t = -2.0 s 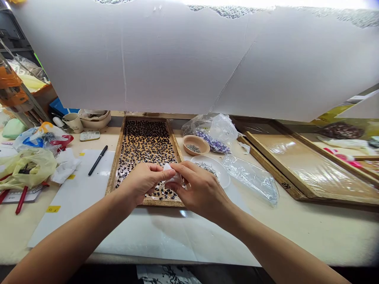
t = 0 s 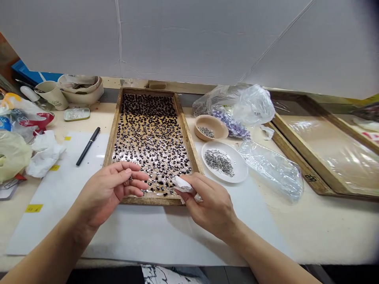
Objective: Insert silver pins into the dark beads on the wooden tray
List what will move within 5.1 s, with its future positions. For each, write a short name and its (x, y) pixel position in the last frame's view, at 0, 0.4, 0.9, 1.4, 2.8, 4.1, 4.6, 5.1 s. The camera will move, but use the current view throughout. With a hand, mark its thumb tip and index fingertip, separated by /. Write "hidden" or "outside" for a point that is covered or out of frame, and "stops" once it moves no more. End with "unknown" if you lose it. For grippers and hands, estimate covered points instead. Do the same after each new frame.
crumpled white tissue: (182, 185) (183, 185) (205, 186) (199, 184) (203, 175) (227, 175) (219, 174) (231, 174)
left hand: (133, 173)/(139, 168) (132, 171)/(139, 167) (136, 177)/(146, 172) (136, 173)/(145, 170) (141, 168)/(138, 182) (143, 175)/(139, 176) (144, 178)/(141, 176) (144, 180)/(142, 176)
right hand: (182, 187)/(176, 184) (182, 187)/(177, 184) (201, 185)/(199, 183) (194, 185)/(192, 182) (198, 176)/(198, 173) (222, 177)/(221, 177) (214, 177)/(214, 176) (223, 176)/(225, 175)

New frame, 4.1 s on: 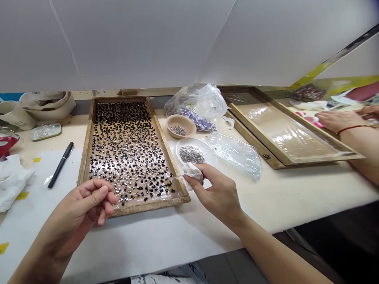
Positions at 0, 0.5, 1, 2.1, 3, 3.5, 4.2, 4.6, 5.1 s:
crumpled white tissue: (192, 171) (187, 171) (195, 169) (190, 174) (193, 177) (207, 178) (198, 188) (180, 183) (35, 163)
bunch of silver pins: hidden hidden hidden hidden hidden (98, 196) (64, 222) hidden hidden
left hand: (113, 188)/(111, 190) (114, 191)/(113, 189) (114, 193)/(114, 188) (113, 191)/(109, 191) (110, 189)/(106, 179) (105, 191)/(102, 178) (69, 217)/(65, 194) (19, 228)/(10, 215) (19, 228)/(12, 220)
right hand: (188, 174)/(188, 174) (183, 175)/(184, 174) (189, 173)/(190, 172) (188, 177)/(187, 173) (189, 181)/(187, 178) (201, 181)/(201, 180) (192, 188)/(193, 181) (179, 184)/(179, 176) (57, 164)/(52, 156)

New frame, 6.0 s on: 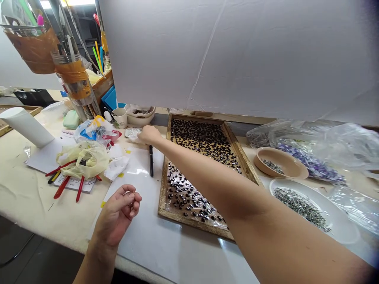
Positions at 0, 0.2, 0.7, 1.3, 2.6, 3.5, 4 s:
bunch of silver pins: (131, 205) (132, 206) (132, 207) (132, 207) (132, 210) (157, 227) hidden
left hand: (136, 196)/(131, 190) (137, 196)/(132, 190) (137, 196)/(132, 190) (137, 197)/(133, 191) (139, 197)/(134, 192) (161, 217)/(161, 217) (257, 253)/(240, 249)
right hand: (138, 137)/(141, 137) (140, 138)/(143, 135) (140, 147)/(141, 144) (142, 134)/(144, 135) (160, 169)/(158, 172) (179, 206)/(174, 207) (261, 251)/(252, 262)

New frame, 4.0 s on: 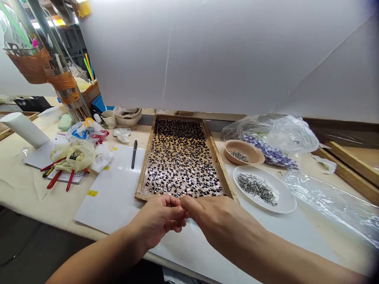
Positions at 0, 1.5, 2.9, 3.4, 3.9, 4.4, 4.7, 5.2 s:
crumpled white tissue: (123, 137) (122, 139) (116, 142) (122, 140) stops
bunch of silver pins: hidden (102, 163) (98, 163) (129, 191) (187, 245) hidden hidden hidden
left hand: (190, 209)/(184, 210) (103, 161)/(100, 159) (100, 159)/(99, 158) (136, 182)/(136, 182) (202, 237)/(197, 236) (190, 213)/(196, 211) (176, 177)/(183, 174) (172, 178)/(177, 175)
right hand: (199, 211)/(190, 218) (127, 140)/(127, 139) (110, 145)/(114, 142) (143, 178)/(137, 177) (209, 237)/(203, 240) (233, 203)/(232, 207) (219, 190)/(214, 192) (212, 189)/(207, 191)

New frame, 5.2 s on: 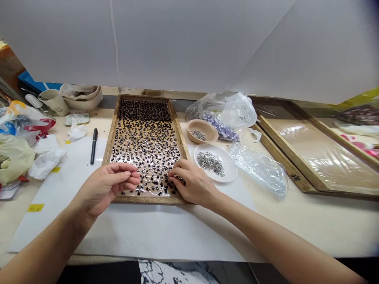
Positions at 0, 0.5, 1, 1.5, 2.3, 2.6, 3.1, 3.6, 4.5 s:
bunch of silver pins: hidden hidden hidden (134, 197) hidden hidden (150, 219) (149, 216) (146, 209)
left hand: (131, 174)/(136, 170) (135, 176)/(137, 173) (139, 179)/(141, 178) (141, 192)/(153, 185) (167, 222)/(167, 225) (168, 219)/(164, 226) (164, 232)/(167, 219) (168, 223)/(166, 222) (152, 195)/(162, 198)
right hand: (173, 175)/(169, 178) (171, 174)/(168, 177) (177, 173)/(168, 173) (153, 187)/(143, 188) (165, 216)/(160, 222) (168, 218)/(165, 226) (179, 184)/(177, 188) (172, 180)/(171, 185) (166, 208)/(153, 205)

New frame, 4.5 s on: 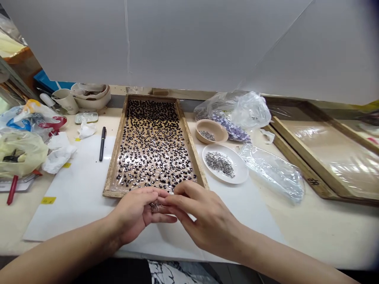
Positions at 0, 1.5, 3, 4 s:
bunch of silver pins: (155, 206) (156, 223) hidden hidden
left hand: (161, 192)/(171, 195) (170, 214)/(177, 221) (167, 228)/(177, 226) (175, 220)/(178, 226)
right hand: (175, 205)/(162, 202) (180, 188)/(177, 192) (170, 184)/(169, 188) (169, 184)/(169, 189)

